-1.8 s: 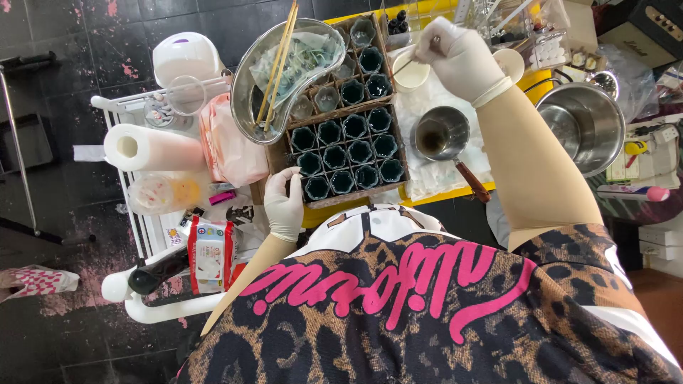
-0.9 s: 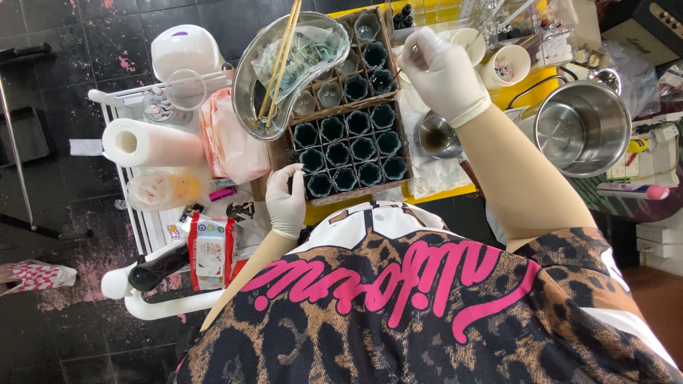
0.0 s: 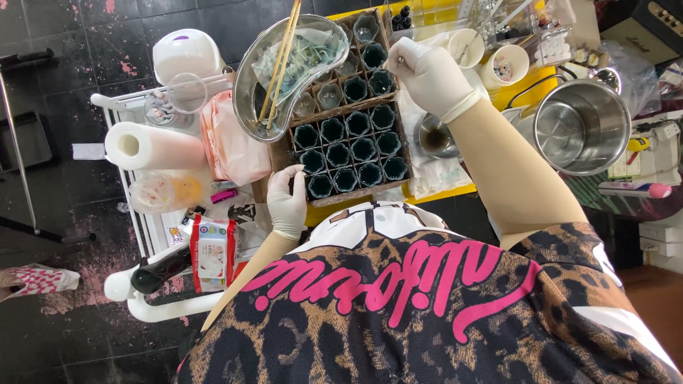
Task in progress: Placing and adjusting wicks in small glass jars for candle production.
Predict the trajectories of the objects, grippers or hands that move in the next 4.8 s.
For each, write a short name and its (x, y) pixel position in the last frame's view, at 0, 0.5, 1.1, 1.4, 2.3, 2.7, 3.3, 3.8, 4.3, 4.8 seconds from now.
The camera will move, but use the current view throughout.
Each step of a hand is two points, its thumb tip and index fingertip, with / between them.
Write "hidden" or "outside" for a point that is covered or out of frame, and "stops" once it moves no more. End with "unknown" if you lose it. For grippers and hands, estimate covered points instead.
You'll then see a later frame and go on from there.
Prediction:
thin metal tweezers: (395, 66) (406, 59) (407, 58) (410, 61) (415, 56) (414, 51) (410, 51) (407, 47) (408, 50) (382, 67)
right hand: (391, 66)/(394, 65) (401, 58)/(405, 59) (403, 56)/(409, 55) (406, 56)/(411, 57) (420, 53)/(427, 51) (422, 44)/(427, 43) (411, 39)/(421, 35) (409, 36)/(416, 31) (412, 39)/(421, 36) (377, 68)/(377, 67)

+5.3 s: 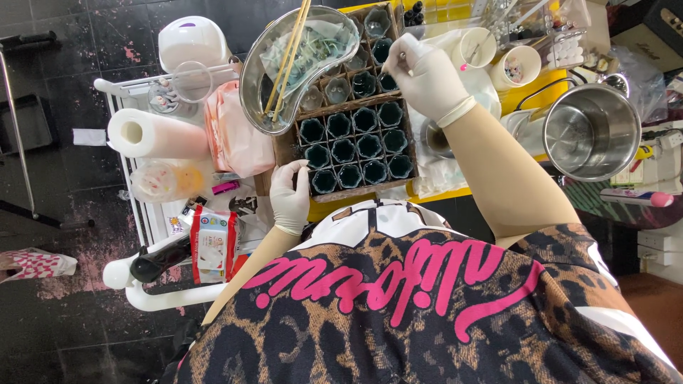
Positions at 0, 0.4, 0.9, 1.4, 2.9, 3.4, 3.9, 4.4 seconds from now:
thin metal tweezers: (397, 63) (389, 65) (380, 63) (388, 64) (383, 68) (400, 52) (406, 47) (402, 56)
right hand: (389, 65)/(392, 63) (385, 71)/(386, 66) (378, 68)/(380, 65) (384, 67)/(385, 66) (379, 77)/(379, 72) (398, 56)/(400, 55) (404, 47)/(409, 45) (395, 61)/(398, 57)

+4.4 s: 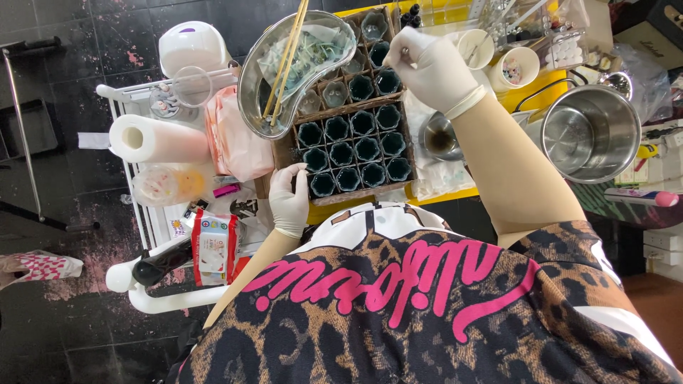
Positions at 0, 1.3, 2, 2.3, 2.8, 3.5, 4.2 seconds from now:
thin metal tweezers: (399, 58) (393, 65) (386, 66) (381, 64) (386, 67) (403, 68) (417, 110)
right hand: (392, 62)/(394, 59) (388, 70)/(390, 66) (384, 69)/(385, 66) (379, 67)/(379, 64) (381, 75)/(382, 70) (396, 70)/(399, 67) (420, 116)/(419, 113)

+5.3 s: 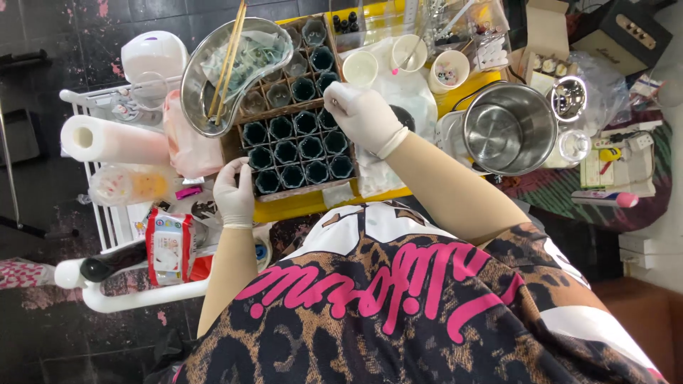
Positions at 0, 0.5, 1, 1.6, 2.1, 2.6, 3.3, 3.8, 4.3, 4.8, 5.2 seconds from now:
thin metal tweezers: (331, 105) (324, 108) (321, 112) (316, 119) (313, 114) (304, 105) (313, 97) (326, 94) (339, 99) (346, 108) (356, 115)
left hand: (247, 166)/(247, 159) (236, 164)/(238, 159) (233, 166)/(235, 161) (237, 171)/(241, 167) (248, 178)/(251, 171) stops
right hand: (332, 108)/(332, 104) (326, 112)/(324, 109) (325, 118)/(324, 115) (320, 126)/(314, 124) (320, 121)/(316, 121) (305, 111)/(302, 109) (315, 105)/(313, 103) (323, 102)/(325, 97) (335, 106)/(340, 100) (342, 115)/(344, 109) (353, 111)/(359, 107)

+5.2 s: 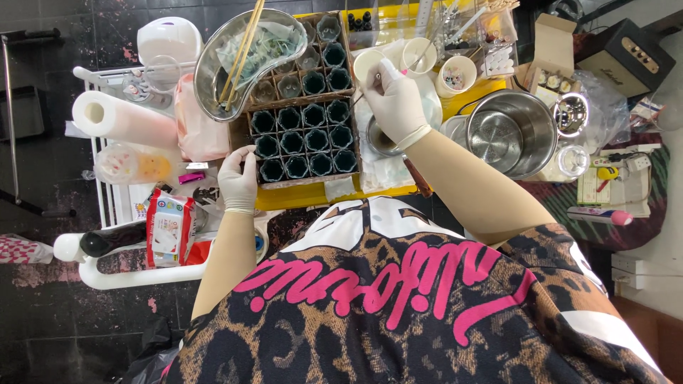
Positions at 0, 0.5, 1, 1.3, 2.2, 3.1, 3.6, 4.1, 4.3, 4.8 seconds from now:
thin metal tweezers: (367, 90) (367, 96) (352, 104) (352, 105) (359, 119) (335, 90) (324, 94) (325, 81) (335, 75) (347, 70)
right hand: (364, 85)/(371, 81) (371, 88)/(377, 87) (347, 106)/(356, 102) (344, 105)/(355, 104) (352, 121)/(361, 120) (328, 93)/(338, 90) (316, 99)/(324, 94) (318, 86)/(329, 82) (327, 78)/(341, 77) (336, 72)/(353, 71)

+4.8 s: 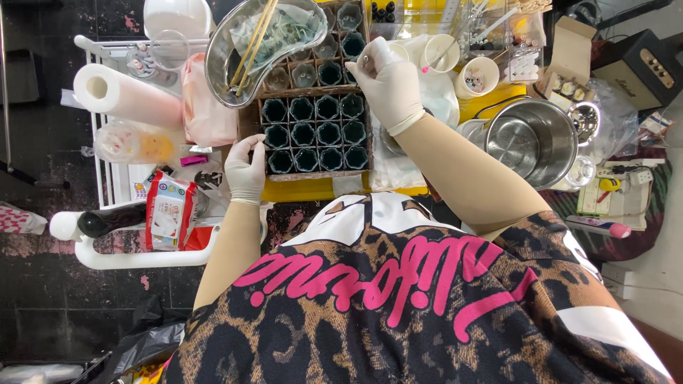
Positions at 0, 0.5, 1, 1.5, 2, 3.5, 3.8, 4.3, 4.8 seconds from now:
thin metal tweezers: (361, 64) (363, 67) (357, 88) (357, 87) (363, 88) (377, 98) (407, 98) (383, 147) (373, 137)
right hand: (349, 65)/(366, 65) (351, 70)/(368, 69) (344, 92)/(362, 88) (347, 91)/(361, 85) (358, 90)/(365, 85) (374, 100)/(376, 99) (417, 91)/(427, 93) (385, 150)/(384, 148) (372, 142)/(372, 139)

